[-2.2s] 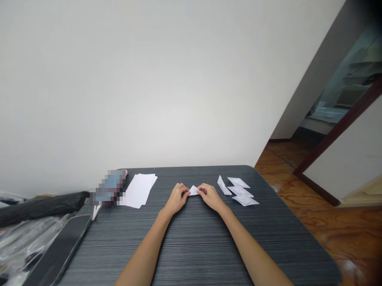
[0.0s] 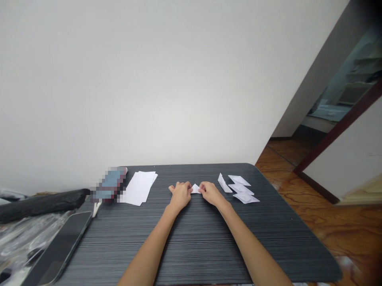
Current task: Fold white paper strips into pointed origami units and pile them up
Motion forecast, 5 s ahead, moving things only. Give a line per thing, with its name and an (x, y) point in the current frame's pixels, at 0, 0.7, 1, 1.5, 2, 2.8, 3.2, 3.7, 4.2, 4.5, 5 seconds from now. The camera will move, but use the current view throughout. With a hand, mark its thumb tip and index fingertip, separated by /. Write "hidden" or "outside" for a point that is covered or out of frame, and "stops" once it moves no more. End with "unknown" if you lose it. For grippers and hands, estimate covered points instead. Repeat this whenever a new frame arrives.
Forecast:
left hand: (190, 189)/(191, 189) (191, 196)/(198, 190) (191, 195)/(195, 192) (198, 188)/(198, 189) (196, 186)/(198, 186) (194, 187)/(196, 185) (194, 183)/(194, 177) (196, 185)/(193, 178) (196, 184)/(197, 188) (201, 189)/(200, 193) (196, 186)/(197, 186)
right hand: (200, 189)/(199, 191) (201, 190)/(199, 190) (205, 191)/(200, 191) (199, 187)/(199, 184) (197, 185)/(195, 182) (197, 185)/(193, 190) (198, 182)/(193, 179) (197, 184)/(194, 180) (197, 183)/(195, 185) stops

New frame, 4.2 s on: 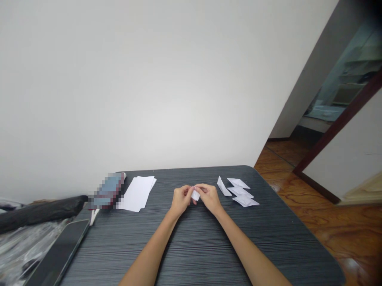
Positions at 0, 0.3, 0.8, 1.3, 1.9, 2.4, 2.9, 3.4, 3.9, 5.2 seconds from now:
left hand: (195, 189)/(196, 193) (200, 194)/(199, 198) (194, 191)/(196, 190) (193, 192)/(198, 188) (197, 201)/(198, 190) (192, 198)/(197, 193) (193, 200)/(196, 198) (193, 193)/(195, 194) (193, 195)/(193, 194) (193, 193)/(192, 186)
right hand: (196, 187)/(194, 189) (197, 186)/(196, 188) (195, 189)/(193, 188) (196, 190)/(196, 191) (204, 194)/(198, 189) (201, 196)/(196, 198) (198, 199)/(194, 200) (198, 194)/(196, 194) (199, 192)/(199, 193) (197, 192)/(197, 188)

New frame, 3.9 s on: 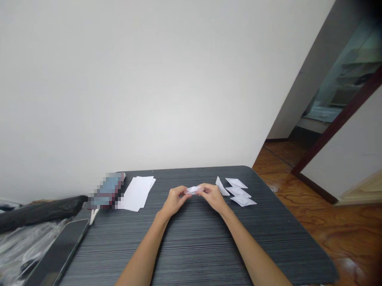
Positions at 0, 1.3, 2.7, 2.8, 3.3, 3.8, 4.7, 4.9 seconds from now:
white origami paper boat: (193, 190) (192, 191) (191, 190) (191, 189) (191, 192) (219, 197) stops
white paper sheet: (136, 194) (136, 194) (136, 194) (136, 194) (136, 194) (136, 194) (138, 188) (142, 185)
left hand: (191, 195)/(191, 194) (192, 193)/(190, 186) (185, 186)/(193, 201) (180, 183)/(190, 196) (182, 186)/(185, 200) (150, 184)/(151, 181) (145, 193)/(144, 194) (139, 190)/(139, 194)
right hand: (197, 192)/(197, 193) (196, 192)/(196, 188) (199, 187)/(197, 195) (201, 186)/(199, 195) (200, 193)/(198, 202) (218, 187)/(215, 187) (205, 194)/(202, 196) (206, 193)/(203, 195)

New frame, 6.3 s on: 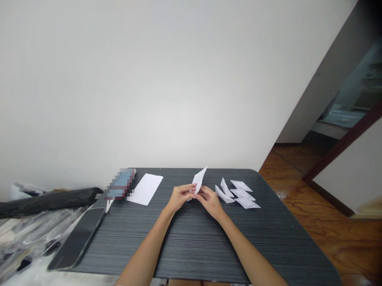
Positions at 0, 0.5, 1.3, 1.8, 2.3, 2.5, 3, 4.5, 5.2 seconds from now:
white paper sheet: (199, 180) (197, 180) (168, 166) (127, 156) (144, 165) (159, 164) (193, 179) (194, 194) (193, 196)
spare white paper sheets: hidden (200, 175) (189, 183) (155, 175) (144, 192) stops
left hand: (196, 196)/(197, 190) (195, 195)/(196, 189) (155, 177)/(156, 174) (109, 180)/(109, 179) (125, 182)/(127, 180) (139, 175)/(140, 173) (181, 174)/(182, 175) (193, 183)/(193, 178) (193, 183)/(194, 181)
right hand: (196, 195)/(193, 188) (199, 193)/(192, 190) (193, 193)/(190, 191) (148, 192)/(149, 194) (144, 195)/(141, 201) (182, 179)/(175, 185) (205, 176)/(203, 175) (202, 182)/(202, 182) (202, 183)/(202, 183)

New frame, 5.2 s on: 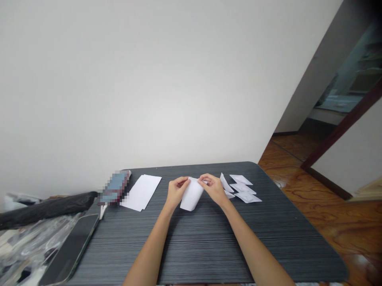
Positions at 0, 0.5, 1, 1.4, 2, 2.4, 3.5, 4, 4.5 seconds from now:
white paper sheet: (192, 195) (190, 192) (191, 191) (185, 188) (179, 181) (187, 184) (192, 181) (196, 183) (198, 185)
left hand: (190, 181)/(191, 179) (188, 180)/(189, 178) (186, 179)/(186, 177) (178, 175)/(178, 174) (167, 173)/(168, 171) (177, 175)/(178, 173) (180, 177)/(182, 182) (188, 180)/(189, 187) (192, 182)/(194, 185)
right hand: (199, 181)/(199, 181) (199, 181)/(198, 178) (196, 186)/(194, 185) (191, 194)/(193, 195) (192, 198)/(192, 197) (193, 189)/(191, 191) (197, 183)/(192, 180) (201, 182)/(197, 177) (204, 182)/(198, 177)

